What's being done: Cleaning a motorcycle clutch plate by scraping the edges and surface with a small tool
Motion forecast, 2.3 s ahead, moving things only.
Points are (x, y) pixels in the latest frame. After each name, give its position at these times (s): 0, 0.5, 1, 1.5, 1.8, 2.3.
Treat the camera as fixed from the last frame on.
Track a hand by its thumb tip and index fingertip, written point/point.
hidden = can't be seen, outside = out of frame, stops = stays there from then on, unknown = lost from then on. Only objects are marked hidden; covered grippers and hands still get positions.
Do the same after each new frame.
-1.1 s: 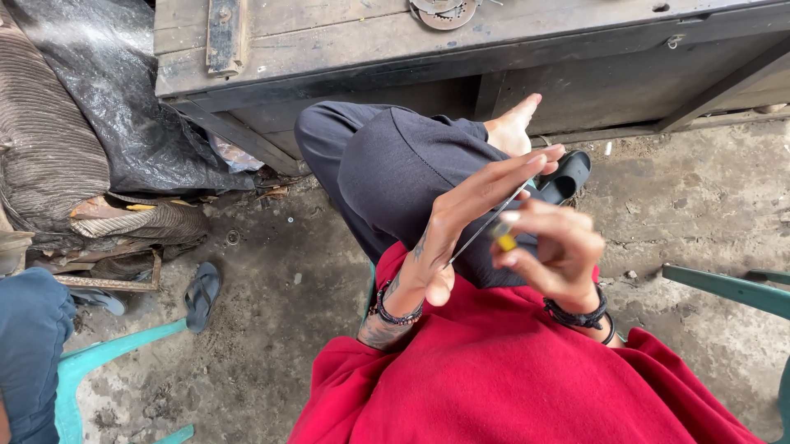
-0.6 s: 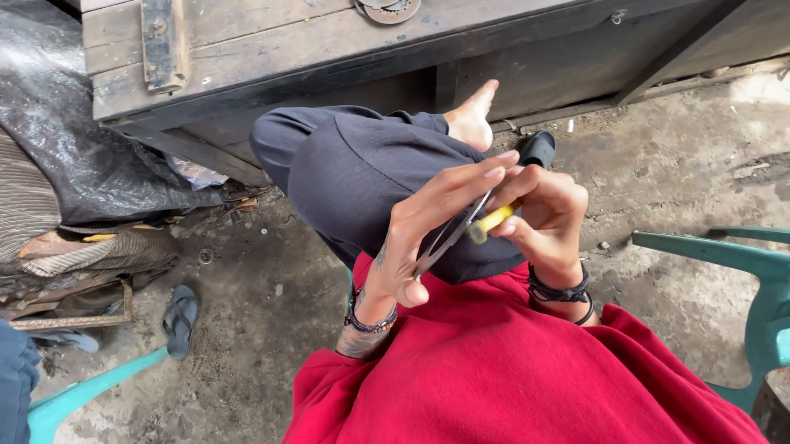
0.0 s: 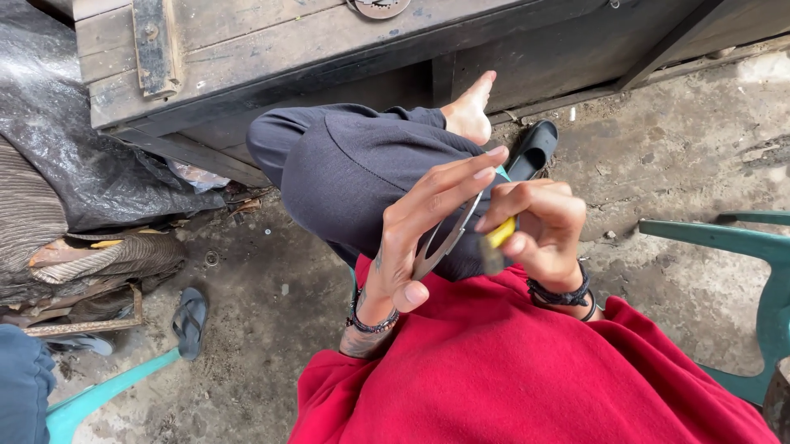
metal clutch plate ring: (448, 234) (441, 230) (435, 232) (431, 238) stops
small yellow-handled scraping tool: (499, 237) (453, 252) (488, 200) (470, 231) (489, 207) (449, 251)
left hand: (417, 291)/(489, 179) (417, 284)/(481, 172) (401, 294)/(474, 177) (397, 297)/(473, 181) (397, 295)/(472, 177) (400, 290)/(473, 176)
right hand: (508, 241)/(486, 228) (456, 259)/(470, 246) (482, 223)/(494, 218) (469, 240)/(481, 234) (479, 223)/(494, 219) (454, 256)/(469, 242)

